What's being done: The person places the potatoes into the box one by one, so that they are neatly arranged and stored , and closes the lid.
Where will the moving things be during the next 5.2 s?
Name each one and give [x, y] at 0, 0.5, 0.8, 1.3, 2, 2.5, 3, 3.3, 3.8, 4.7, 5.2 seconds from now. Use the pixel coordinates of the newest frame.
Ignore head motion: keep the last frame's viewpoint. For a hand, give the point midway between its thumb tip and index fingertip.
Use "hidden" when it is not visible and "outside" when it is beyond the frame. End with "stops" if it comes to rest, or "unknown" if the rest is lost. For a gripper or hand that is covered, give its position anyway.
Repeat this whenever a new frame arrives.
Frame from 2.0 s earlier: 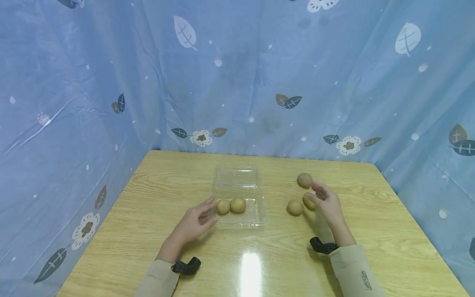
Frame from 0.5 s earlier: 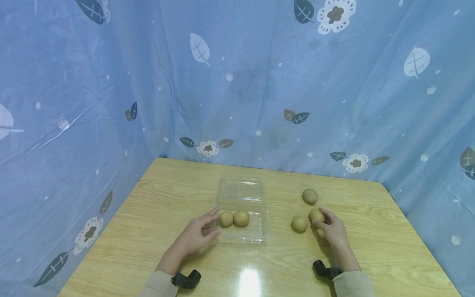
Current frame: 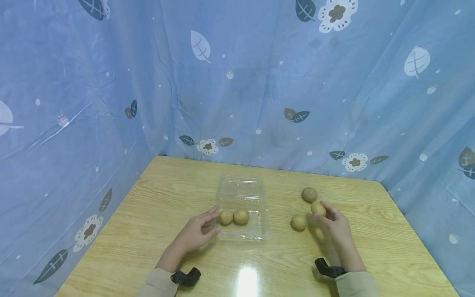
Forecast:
oval yellow potato: [318, 210] [305, 205] [293, 206] [274, 205] [263, 206] [260, 206] [258, 207] [256, 208] [256, 208] stops
right hand: [321, 207] [307, 205] [294, 206] [275, 207] [263, 206] [260, 206] [258, 208] [258, 209] [257, 209] [258, 209] [257, 213]

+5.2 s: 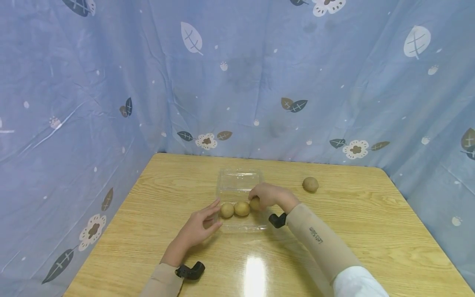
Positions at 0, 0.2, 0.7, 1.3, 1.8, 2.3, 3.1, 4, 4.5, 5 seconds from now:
right hand: [257, 206] [256, 206] [255, 206] [256, 203] [260, 198] [278, 193] [303, 201] [300, 210] stops

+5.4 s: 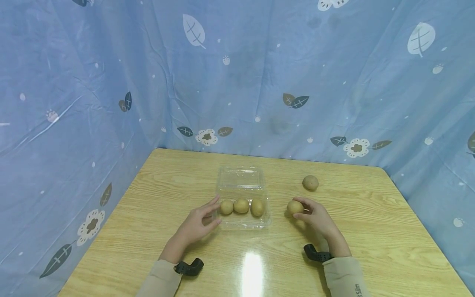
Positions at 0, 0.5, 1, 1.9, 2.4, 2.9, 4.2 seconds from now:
round yellow potato: [295, 208] [291, 206] [283, 202] [251, 207] [242, 209] [236, 214] [233, 217]
right hand: [296, 208] [291, 206] [282, 203] [250, 207] [240, 210] [234, 214] [232, 220]

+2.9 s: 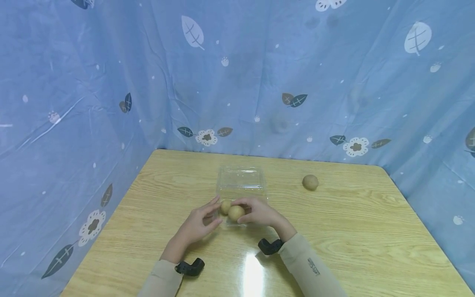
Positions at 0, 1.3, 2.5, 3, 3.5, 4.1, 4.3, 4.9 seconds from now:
right hand: [234, 214] [233, 219] [231, 217] [232, 210] [241, 200] [262, 190] [269, 188] [291, 184]

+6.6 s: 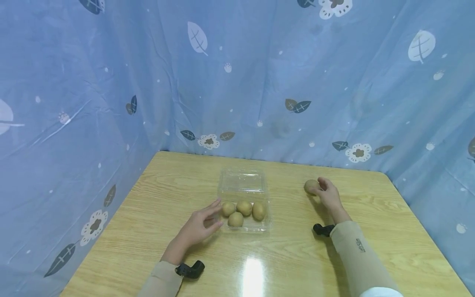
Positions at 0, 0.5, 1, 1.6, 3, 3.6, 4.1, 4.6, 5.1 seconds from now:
round brown potato: [312, 187] [312, 187] [312, 188] [303, 184] [261, 203] [253, 216] stops
right hand: [318, 182] [315, 184] [314, 185] [305, 182] [260, 204] [254, 217] stops

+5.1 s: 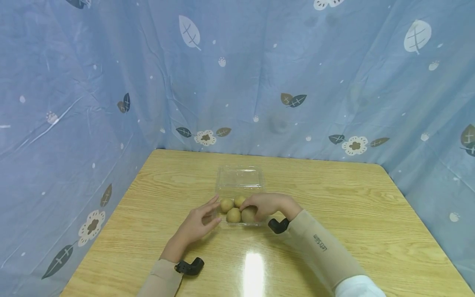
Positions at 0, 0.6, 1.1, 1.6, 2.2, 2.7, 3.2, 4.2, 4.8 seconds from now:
right hand: [250, 216] [250, 217] [250, 213] [250, 211] [257, 192] [268, 181] [269, 180] [265, 179] [266, 173]

